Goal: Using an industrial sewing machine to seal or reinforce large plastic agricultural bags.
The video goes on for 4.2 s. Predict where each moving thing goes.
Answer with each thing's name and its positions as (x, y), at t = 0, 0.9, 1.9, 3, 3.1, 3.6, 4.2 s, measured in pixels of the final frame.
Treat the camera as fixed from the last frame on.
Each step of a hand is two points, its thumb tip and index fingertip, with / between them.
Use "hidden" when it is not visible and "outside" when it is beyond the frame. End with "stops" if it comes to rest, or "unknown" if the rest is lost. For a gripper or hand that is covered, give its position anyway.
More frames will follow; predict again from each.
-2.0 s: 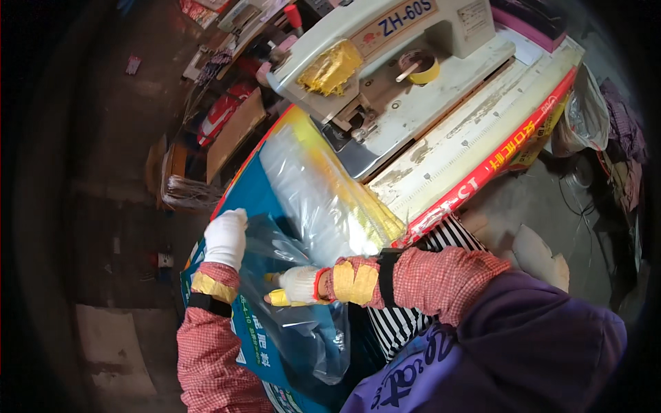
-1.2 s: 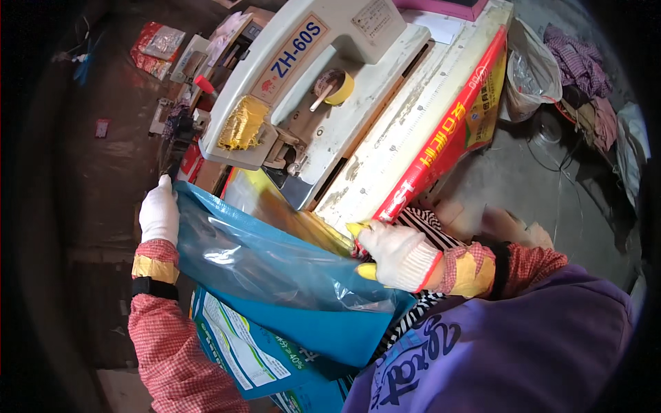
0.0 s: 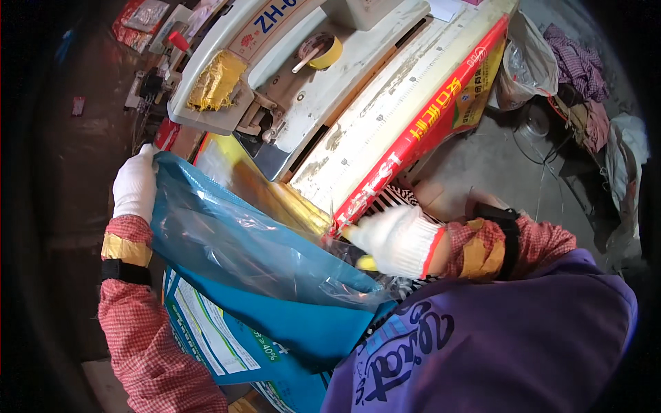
teal fertilizer bag with clear liner: (258, 299) (242, 313) (280, 271) (278, 284) (277, 280) (251, 242) (210, 186)
left hand: (148, 163)/(147, 162) (153, 153)/(153, 152) (244, 152)/(247, 150) (246, 175)/(250, 168) (246, 174)/(250, 167) (206, 129)/(205, 121) (305, 210)/(318, 173)
right hand: (371, 259)/(372, 239) (240, 260)/(239, 260) (386, 228)/(381, 217) (399, 232)/(407, 234) (398, 237)/(413, 236) (305, 194)/(316, 193) (284, 163)/(286, 161)

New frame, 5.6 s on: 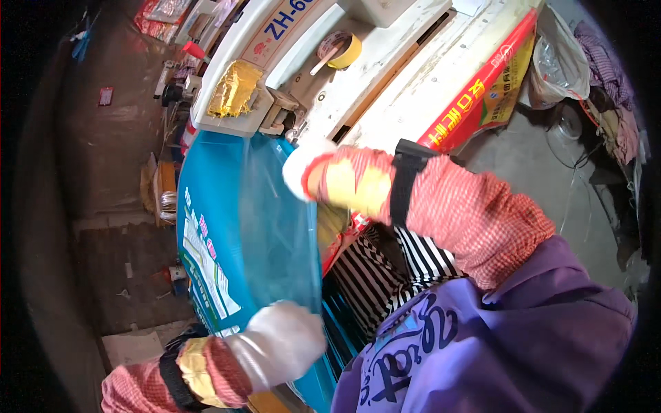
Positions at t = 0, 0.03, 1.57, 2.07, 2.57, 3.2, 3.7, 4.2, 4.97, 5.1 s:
teal fertilizer bag with clear liner: (229, 232) (231, 233) (238, 222) (227, 168) (233, 212) (240, 202) (237, 243) (235, 247) (255, 237) (257, 221)
left hand: (301, 352)/(294, 347) (310, 352)/(304, 347) (291, 336)/(285, 336) (269, 257)/(239, 237) (365, 280)/(336, 279) (320, 302)/(304, 298) (344, 331)/(330, 328) (338, 326)/(327, 312) (393, 325)/(390, 321) (387, 304)/(387, 298)
right hand: (302, 192)/(305, 182) (302, 195)/(301, 185) (306, 182)/(308, 169) (292, 182)/(298, 180) (280, 187)/(287, 185) (302, 215)/(300, 207) (286, 247)/(289, 239) (290, 205)/(277, 185) (288, 180)/(291, 180) (295, 146)/(286, 157)

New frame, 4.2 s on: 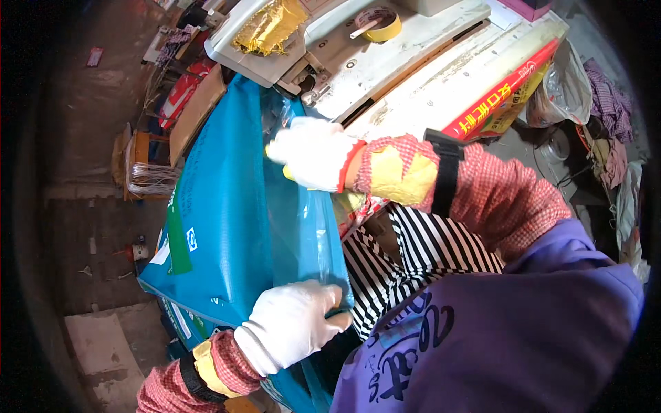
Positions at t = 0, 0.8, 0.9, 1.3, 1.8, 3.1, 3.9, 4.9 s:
teal fertilizer bag with clear liner: (227, 217) (258, 204) (267, 182) (248, 153) (259, 176) (154, 183) (123, 276) (222, 330)
left hand: (353, 318)/(337, 302) (427, 313)/(423, 308) (418, 290)/(416, 283) (400, 257)/(400, 241) (267, 173)/(280, 150) (166, 276)/(161, 267) (114, 295)/(108, 289) (266, 392)/(277, 391)
right hand: (296, 175)/(282, 151) (287, 152)/(289, 154) (299, 117)/(288, 127) (289, 134)/(276, 145) (296, 164)/(297, 164) (280, 151)/(279, 147) (285, 86)/(269, 50) (309, 287)/(296, 279)

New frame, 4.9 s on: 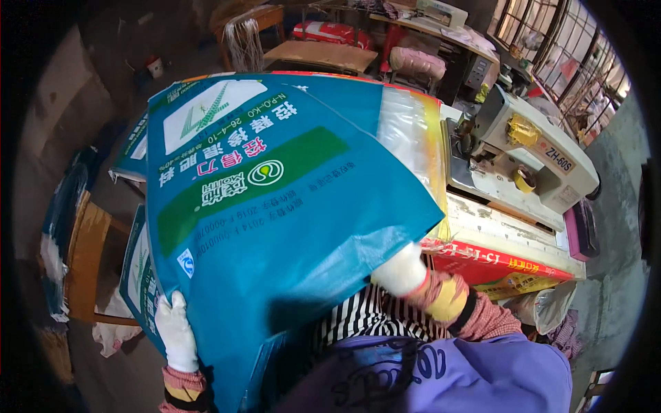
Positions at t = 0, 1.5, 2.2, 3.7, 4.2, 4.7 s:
teal fertilizer bag with clear liner: (263, 191) (178, 248) (184, 309) (232, 287) stops
teal fertilizer bag with clear liner: (325, 98) (325, 98) (325, 98) (314, 128) (322, 126) (314, 122)
left hand: (177, 292)/(184, 301) (148, 313)/(152, 324) (235, 377)/(238, 380) (385, 187)/(380, 172) (384, 203)/(381, 201) (349, 131)/(341, 138)
right hand: (359, 251)/(353, 234) (338, 176)/(339, 177) (306, 255)/(295, 247) (395, 270)/(384, 260) (382, 187)/(391, 195) (368, 177)/(381, 188)

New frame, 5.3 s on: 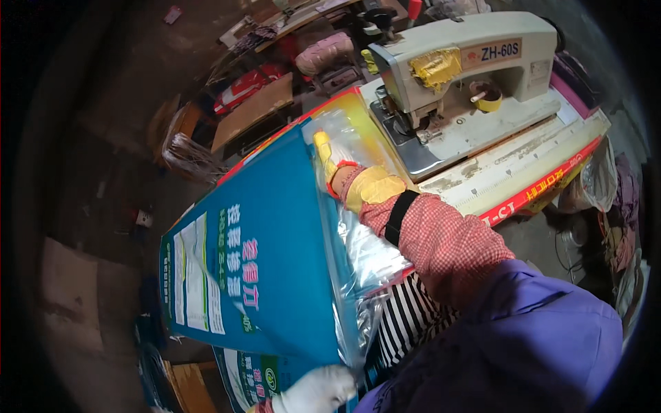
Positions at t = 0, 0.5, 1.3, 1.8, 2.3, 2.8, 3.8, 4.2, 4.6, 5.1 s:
teal fertilizer bag with clear liner: (258, 258) (279, 288) (251, 260) (297, 252) (312, 268) (280, 287) (354, 261) (346, 255) (320, 205) (342, 162)
left hand: (354, 389)/(348, 391) (305, 177)/(299, 154) (238, 89)/(231, 91) (257, 52)/(252, 54) (295, 55)/(290, 55) (284, 77)/(280, 80) (374, 145)/(375, 143) (338, 116)/(331, 108) (341, 117)/(336, 110) (465, 195)/(455, 194)
right hand: (317, 170)/(315, 154) (270, 227)/(273, 207) (291, 313)/(281, 303) (405, 272)/(397, 260) (411, 244)/(408, 230) (380, 242)/(368, 228) (484, 271)/(484, 267) (436, 217)/(443, 231) (403, 162)/(400, 163) (401, 156)/(401, 161)

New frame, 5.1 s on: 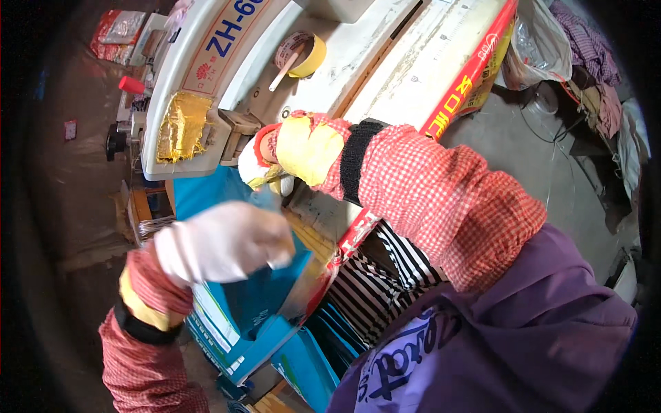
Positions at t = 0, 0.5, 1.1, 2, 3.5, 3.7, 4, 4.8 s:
teal fertilizer bag with clear liner: (227, 212) (215, 252) (215, 225) (227, 273) (212, 247) (182, 211) (207, 247) (211, 266)
left hand: (285, 257)/(281, 253) (235, 253)/(227, 264) (305, 308)/(236, 283) (359, 350)/(329, 351) (289, 313)/(278, 315) (257, 286)/(227, 283) (324, 354)/(299, 352) (336, 332)/(329, 332)
right hand: (262, 181)/(269, 180) (257, 185)/(263, 184) (256, 189)/(262, 185) (263, 197)/(277, 175) (273, 175)/(272, 175) (274, 166)/(274, 174) (267, 178)/(276, 189) (282, 224)/(278, 216)

